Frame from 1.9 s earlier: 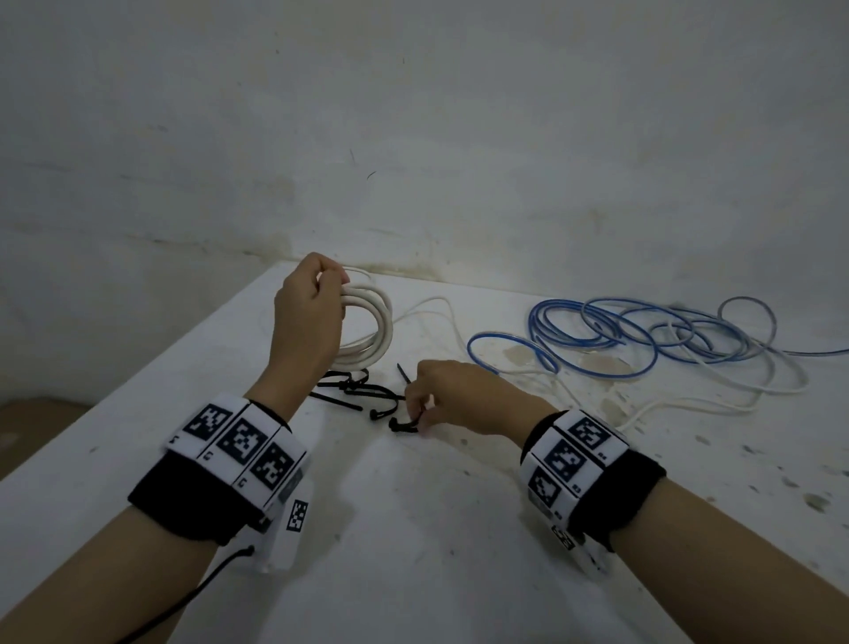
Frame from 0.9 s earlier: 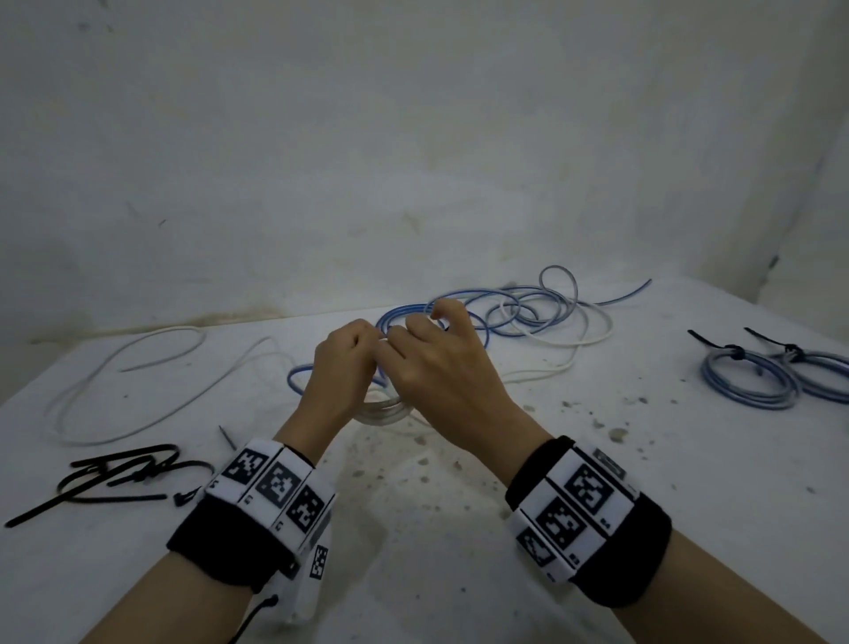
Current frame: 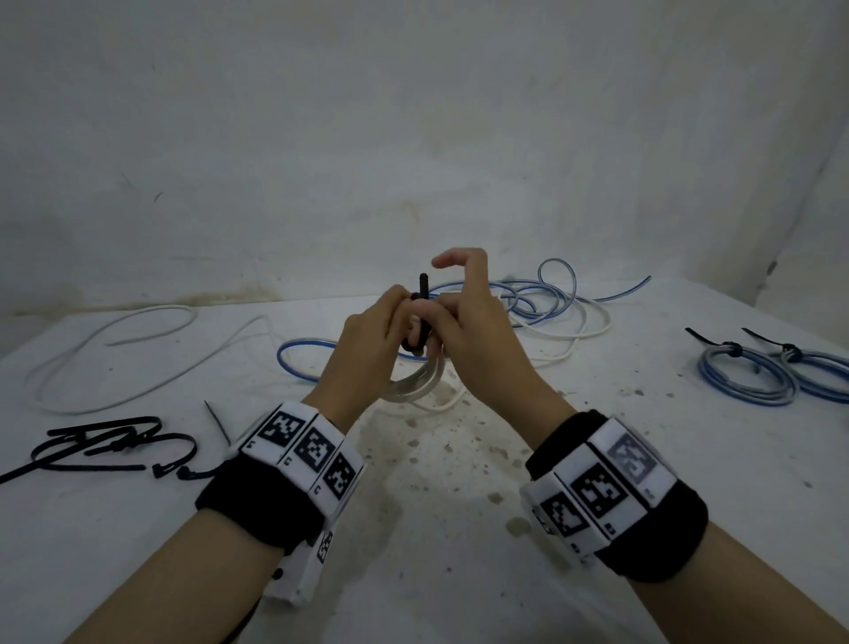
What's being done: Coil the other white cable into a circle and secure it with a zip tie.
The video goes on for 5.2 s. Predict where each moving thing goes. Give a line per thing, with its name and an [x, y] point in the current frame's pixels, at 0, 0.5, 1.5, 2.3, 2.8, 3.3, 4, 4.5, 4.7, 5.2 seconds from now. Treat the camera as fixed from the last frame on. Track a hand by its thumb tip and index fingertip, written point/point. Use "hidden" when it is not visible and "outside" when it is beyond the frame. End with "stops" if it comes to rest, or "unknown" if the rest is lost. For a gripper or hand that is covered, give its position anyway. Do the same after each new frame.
small white cable coil: [417, 369] [405, 373] [410, 382] [408, 355] [421, 341] [448, 348] [568, 298] [786, 369] outside outside
black zip tie: [423, 312] [404, 321] [411, 328] [417, 281] [418, 272] [444, 284] [573, 275] [802, 340] outside hidden
left hand: [405, 296]/[420, 316] [392, 293]/[411, 312] [409, 304]/[421, 327] [412, 286]/[413, 314] [447, 310]/[431, 273] [462, 304]/[456, 282] [573, 328]/[551, 280] [720, 409]/[693, 337] [769, 435]/[750, 377] [736, 479]/[722, 424]
right hand: [420, 302]/[427, 280] [411, 304]/[424, 313] [414, 302]/[428, 313] [425, 238]/[424, 246] [438, 232]/[427, 233] [461, 242]/[450, 241] [570, 301]/[555, 284] [721, 377]/[723, 350] [819, 358]/outside [791, 422]/[841, 434]

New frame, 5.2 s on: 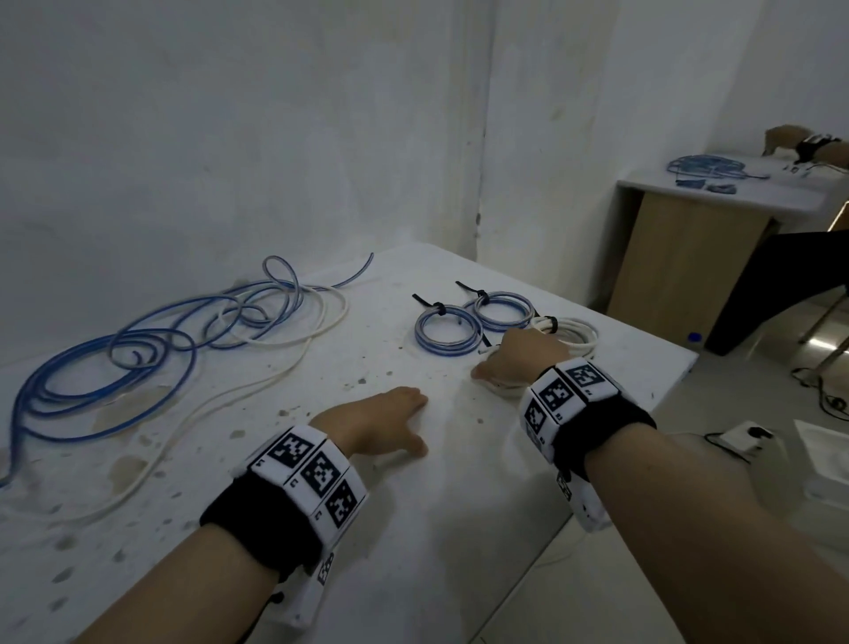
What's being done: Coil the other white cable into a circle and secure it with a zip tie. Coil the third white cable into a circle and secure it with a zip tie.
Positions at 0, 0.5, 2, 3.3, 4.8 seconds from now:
long white cable: [232, 394] [232, 394] [14, 196] [157, 296] outside
left hand: [429, 443]/[425, 389] [332, 401]/[322, 366] outside [54, 275]/[48, 277] outside
right hand: [472, 368]/[503, 365] [344, 333]/[360, 314] [147, 263]/[133, 274] [114, 278]/[165, 297] outside

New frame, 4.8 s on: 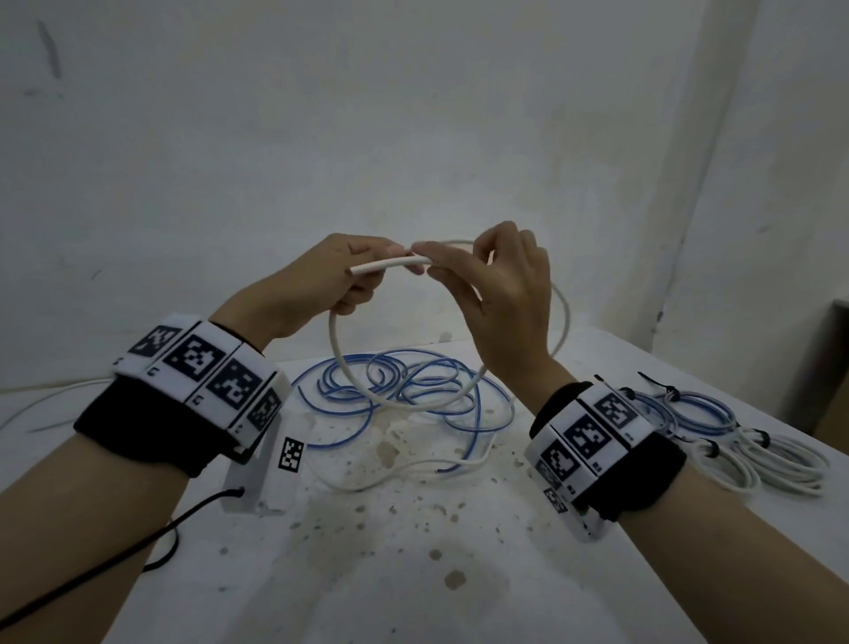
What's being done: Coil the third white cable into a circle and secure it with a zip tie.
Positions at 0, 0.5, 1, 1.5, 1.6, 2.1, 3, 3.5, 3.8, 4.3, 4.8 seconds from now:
long white cable: [411, 262] [429, 308] [401, 350] [422, 304] [412, 325] [389, 334] [365, 368] [368, 349] [296, 282] [390, 416] [272, 277]
left hand: [402, 250]/[415, 283] [371, 287]/[392, 309] [384, 296]/[394, 331] [376, 294]/[402, 301] [370, 309]/[402, 318] [360, 294]/[343, 316] [356, 340]/[377, 401] [342, 303]/[365, 325] [307, 248]/[321, 265] [380, 376]/[370, 417] [233, 236]/[249, 250]
right hand: [434, 257]/[425, 237] [459, 251]/[445, 224] [416, 296]/[387, 274] [451, 248]/[438, 223] [417, 277]/[398, 262] [406, 304]/[381, 286] [416, 242]/[405, 239] [437, 309]/[424, 299] [405, 389]/[361, 376] [377, 350]/[408, 348] [433, 361]/[427, 364]

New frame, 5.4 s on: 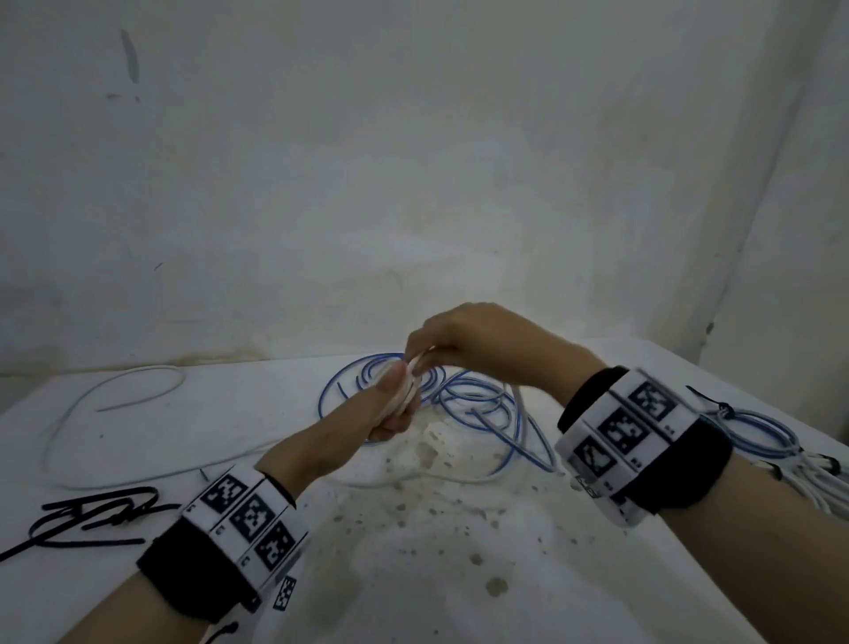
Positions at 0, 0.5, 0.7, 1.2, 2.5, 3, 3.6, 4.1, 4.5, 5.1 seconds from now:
long white cable: [402, 390] [365, 288] [303, 263] [390, 388] [416, 410] [442, 385] [290, 281] [384, 379] [440, 399] [305, 305]
left hand: [414, 355]/[413, 412] [313, 246]/[322, 286] [246, 210]/[299, 246] [402, 356]/[417, 401] [413, 366]/[440, 426] [399, 328]/[401, 378] [222, 251]/[259, 263] [411, 367]/[415, 395] [437, 356]/[431, 400] [331, 274]/[332, 304]
right hand: [416, 359]/[409, 361] [445, 351]/[444, 376] [453, 391]/[455, 394] [425, 329]/[401, 321] [426, 322]/[437, 325] [433, 353]/[435, 366] [456, 336]/[462, 353] [406, 369]/[403, 377] [425, 330]/[422, 348] [453, 396]/[438, 394]

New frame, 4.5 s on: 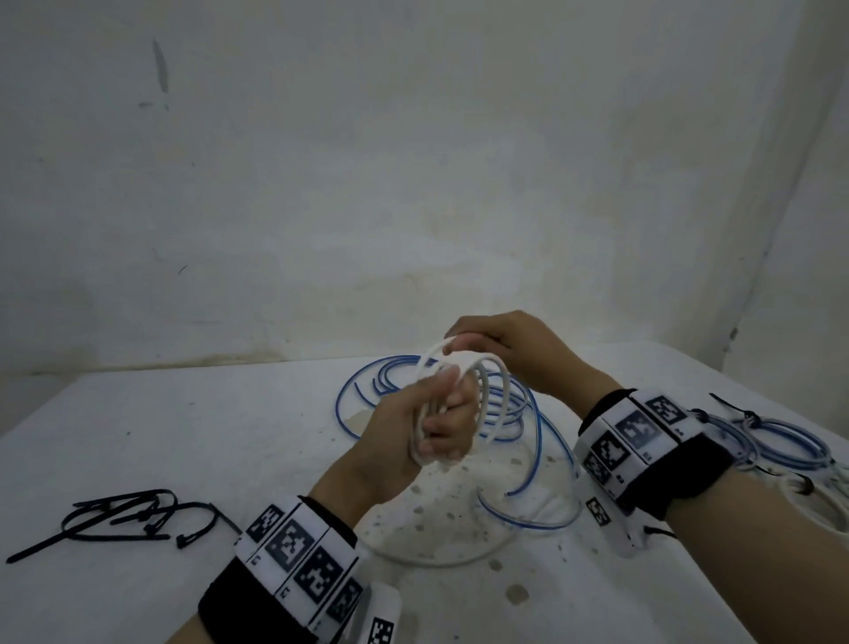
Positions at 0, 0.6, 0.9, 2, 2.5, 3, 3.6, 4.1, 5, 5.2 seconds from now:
long white cable: [462, 402] [328, 308] [416, 390] [319, 331] [434, 422] [404, 369] [372, 343] [310, 335] [377, 380] [402, 420]
left hand: [462, 360]/[455, 404] [354, 278]/[355, 307] [403, 349]/[449, 406] [378, 329]/[365, 348] [462, 403]/[453, 442] [419, 342]/[402, 374] [382, 302]/[357, 351] [274, 261]/[293, 297] [356, 336]/[433, 352] [400, 367]/[445, 388]
right hand: [446, 334]/[442, 352] [473, 400]/[458, 398] [422, 403]/[432, 399] [446, 425]/[392, 413] [441, 319]/[450, 325] [414, 387]/[388, 390] [412, 334]/[389, 350] [374, 409]/[360, 398] [393, 400]/[374, 345] [406, 403]/[392, 384]

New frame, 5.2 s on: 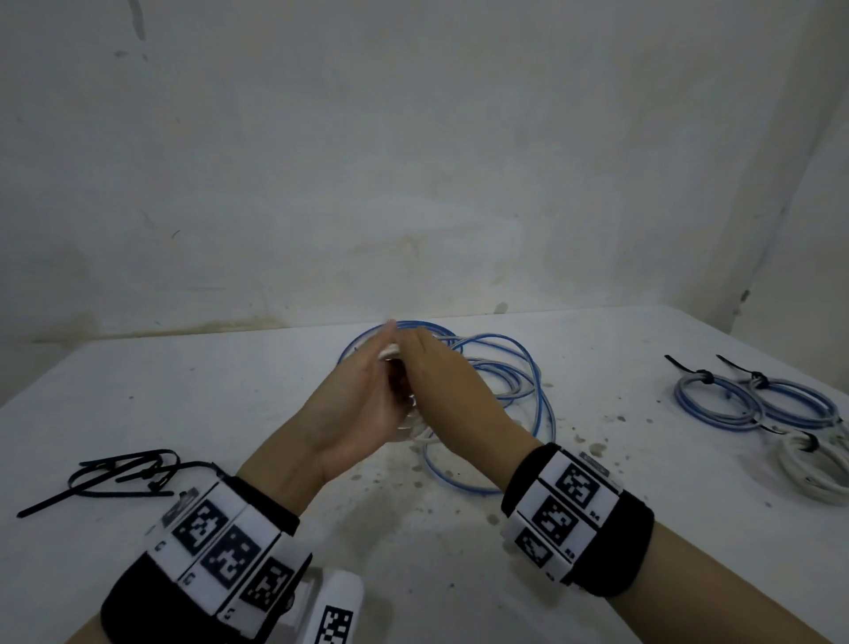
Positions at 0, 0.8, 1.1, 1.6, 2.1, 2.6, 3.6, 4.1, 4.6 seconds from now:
long white cable: [398, 378] [427, 340] [426, 339] [384, 425] [380, 403] [389, 419] [234, 426] [135, 403] [191, 393]
black zip tie: hidden hidden hidden hidden [253, 518] [253, 518] [253, 518] [253, 518] [233, 488]
left hand: [394, 325]/[441, 346] [432, 353]/[435, 358] [365, 324]/[412, 324] [437, 374]/[412, 399] [377, 383]/[392, 375] [407, 368]/[396, 377] [248, 369]/[241, 357] [119, 330]/[107, 342] [185, 327]/[176, 341]
right hand: [402, 362]/[387, 343] [455, 319]/[449, 317] [444, 324]/[442, 325] [404, 382]/[381, 345] [387, 367]/[412, 334] [417, 373]/[403, 356] [256, 397]/[256, 370] [286, 478]/[245, 488] [250, 488]/[246, 486]

